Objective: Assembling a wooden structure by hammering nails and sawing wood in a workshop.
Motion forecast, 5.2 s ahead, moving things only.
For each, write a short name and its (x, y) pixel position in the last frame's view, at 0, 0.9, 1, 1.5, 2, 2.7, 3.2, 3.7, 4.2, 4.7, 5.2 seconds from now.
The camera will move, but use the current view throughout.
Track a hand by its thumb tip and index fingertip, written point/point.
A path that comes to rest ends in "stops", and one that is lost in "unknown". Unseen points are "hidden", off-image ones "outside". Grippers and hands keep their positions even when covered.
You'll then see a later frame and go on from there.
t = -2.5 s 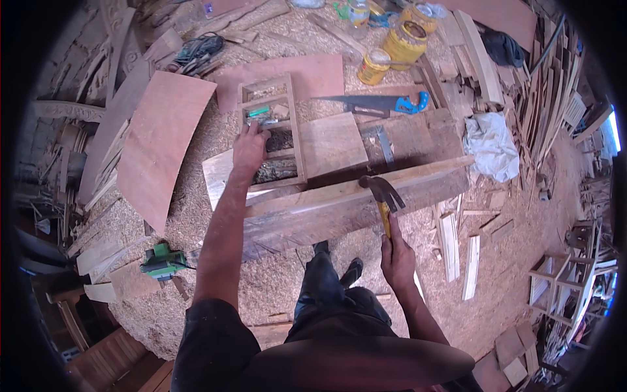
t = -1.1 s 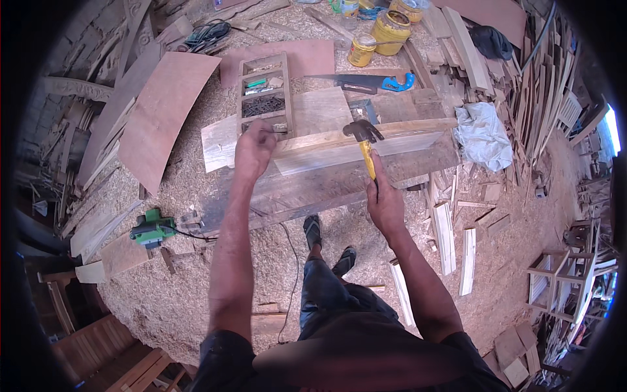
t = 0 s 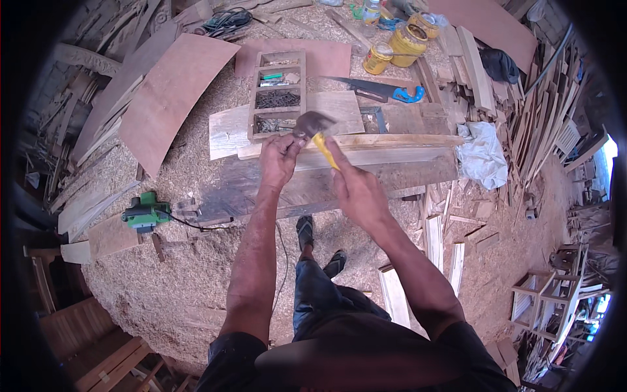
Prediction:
yellow-handled claw hammer: (322, 145) (327, 145) (330, 147) (335, 134) (335, 134) (484, 145) (455, 165) (333, 164) (344, 109) (367, 100) (367, 100)
wooden board with attached edge strip: (358, 149) (358, 146) (359, 153) (357, 148) (357, 149) (348, 148) (354, 151) (362, 151) (398, 160) (387, 163) (453, 118)
left hand: (303, 142)/(303, 139) (297, 151)/(291, 135) (298, 152)/(292, 136) (294, 145)/(288, 130) (295, 152)/(291, 136) (299, 155)/(293, 138) (301, 158)/(296, 144) (298, 163)/(293, 144) (320, 179)/(324, 143) (376, 173)/(374, 154) (416, 93)/(408, 92)
right hand: (340, 173)/(335, 134) (344, 165)/(342, 129) (341, 170)/(337, 135) (343, 155)/(343, 123) (347, 160)/(346, 129) (387, 146)/(399, 101) (390, 173)/(393, 151) (351, 194)/(345, 168) (339, 98)/(348, 97) (417, 218)/(410, 208) (457, 247)/(449, 241)

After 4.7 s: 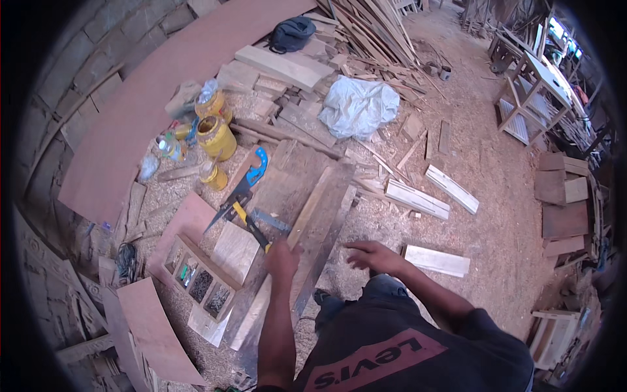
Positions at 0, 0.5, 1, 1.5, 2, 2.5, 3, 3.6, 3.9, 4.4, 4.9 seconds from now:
blue-handled hand saw: (241, 186) (241, 186) (241, 186) (241, 186) (255, 200) (281, 147) (370, 124) (370, 148) (365, 136) (355, 141) (366, 141)
wooden board with attached edge strip: (294, 243) (264, 187) (296, 207) (303, 207) (312, 213) (307, 206) (299, 188) stops
left hand: (301, 249)/(286, 238) (244, 193)/(244, 192) (292, 231)/(292, 225) (323, 222)/(325, 217) (331, 213)/(336, 211) (317, 224)/(320, 217) (333, 175)/(309, 175) (341, 171)/(309, 154) stops
right hand: (351, 253)/(343, 247) (413, 210)/(406, 209) (360, 160)/(363, 162) (316, 147)/(312, 131) (274, 179)/(267, 175) (306, 125)/(305, 119) (398, 129)/(389, 126) (394, 150)/(387, 143) (389, 131)/(385, 133) (371, 133)/(370, 139) (387, 135)/(387, 141)

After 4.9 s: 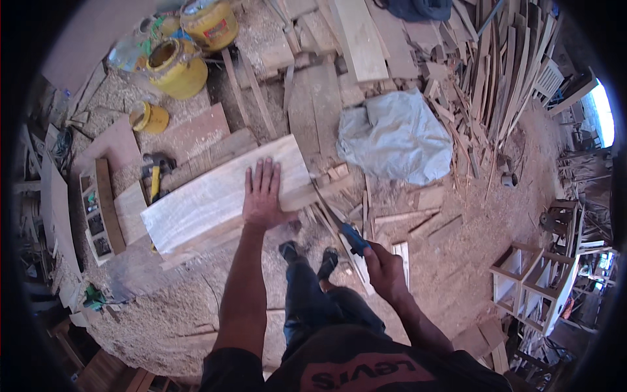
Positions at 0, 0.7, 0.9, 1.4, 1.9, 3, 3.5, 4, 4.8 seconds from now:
blue-handled hand saw: (340, 222) (328, 184) (334, 220) (330, 218) (321, 193) (337, 212) (334, 217) (336, 215) (336, 223)
wooden board with attached edge strip: (236, 195) (238, 193) (228, 199) (225, 201) (228, 198) (234, 199) (232, 200) (233, 201) (227, 200)
right hand: (366, 246)/(361, 245) (341, 199)/(340, 203) (357, 244)/(355, 244) (355, 241)/(356, 242) (324, 198)/(329, 203) (354, 236)/(357, 235) (350, 244)/(354, 238) (350, 241)/(356, 238) (355, 254)/(359, 248)

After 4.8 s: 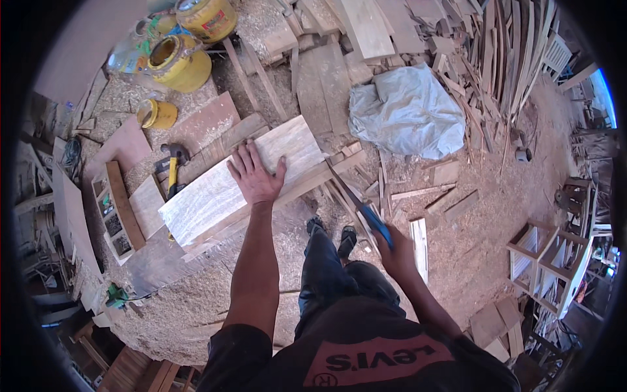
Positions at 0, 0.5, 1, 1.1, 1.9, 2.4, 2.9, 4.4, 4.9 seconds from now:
blue-handled hand saw: (357, 202) (360, 207) (358, 205) (373, 225) (348, 180) (345, 186) (349, 189) (352, 198) (363, 185)
right hand: (376, 233)/(379, 226) (380, 240)/(383, 232) (380, 240)/(383, 233) (391, 254)/(394, 244) (356, 197)/(362, 195) (353, 205)/(358, 200) (358, 209)/(362, 204) (364, 220)/(367, 217) (373, 205)/(373, 202)

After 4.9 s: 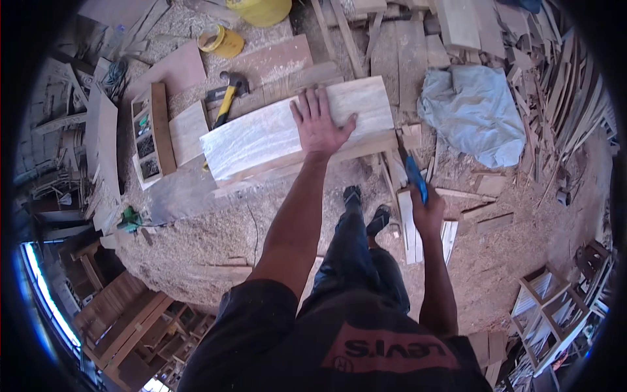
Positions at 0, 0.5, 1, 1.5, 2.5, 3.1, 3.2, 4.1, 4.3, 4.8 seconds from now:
blue-handled hand saw: (409, 165) (389, 171) (417, 236) (421, 221) (425, 233) (403, 156) (403, 158) (405, 150) (396, 157) (399, 153)
wooden board with attached edge strip: (299, 130) (298, 135) (292, 141) (233, 138) (292, 118) (298, 126) (298, 124) (303, 123) (302, 123) (298, 124)
left hand: (355, 116)/(320, 85) (346, 116)/(311, 85) (283, 136)/(257, 130) (213, 142)/(214, 151) (337, 146)/(326, 98) (360, 156)/(354, 102) (360, 153)/(355, 99) (365, 159)/(362, 104) unknown
right hand: (415, 187)/(416, 185) (392, 189)/(394, 188) (418, 258)/(415, 262) (418, 239)/(420, 242) (419, 263)/(425, 250) (412, 188)/(413, 183) (414, 187)/(413, 181) (411, 169)/(410, 170) (408, 177)/(407, 178) (405, 175)/(405, 176)

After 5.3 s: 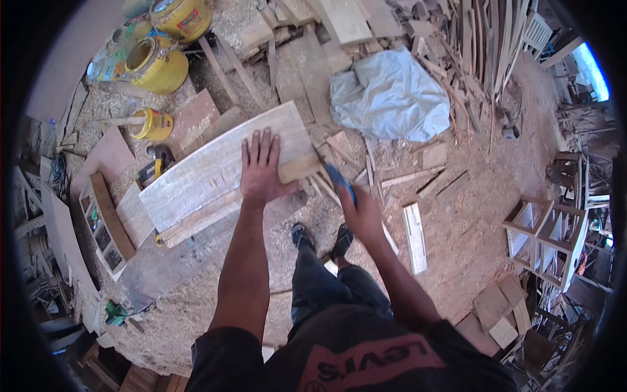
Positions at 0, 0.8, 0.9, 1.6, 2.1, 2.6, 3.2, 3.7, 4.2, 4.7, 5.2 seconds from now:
blue-handled hand saw: (332, 172) (339, 169) (332, 153) (358, 227) (357, 227) (358, 225) (345, 194) stops
right hand: (342, 189)/(347, 191) (350, 185)/(352, 186) (337, 164)/(341, 165) (373, 253)/(373, 243) (374, 259)/(376, 249) (374, 254)/(376, 244) (357, 219)/(360, 214) (355, 213)/(360, 208) (358, 214)/(363, 208) (357, 211)/(360, 209) (353, 213)/(357, 211)

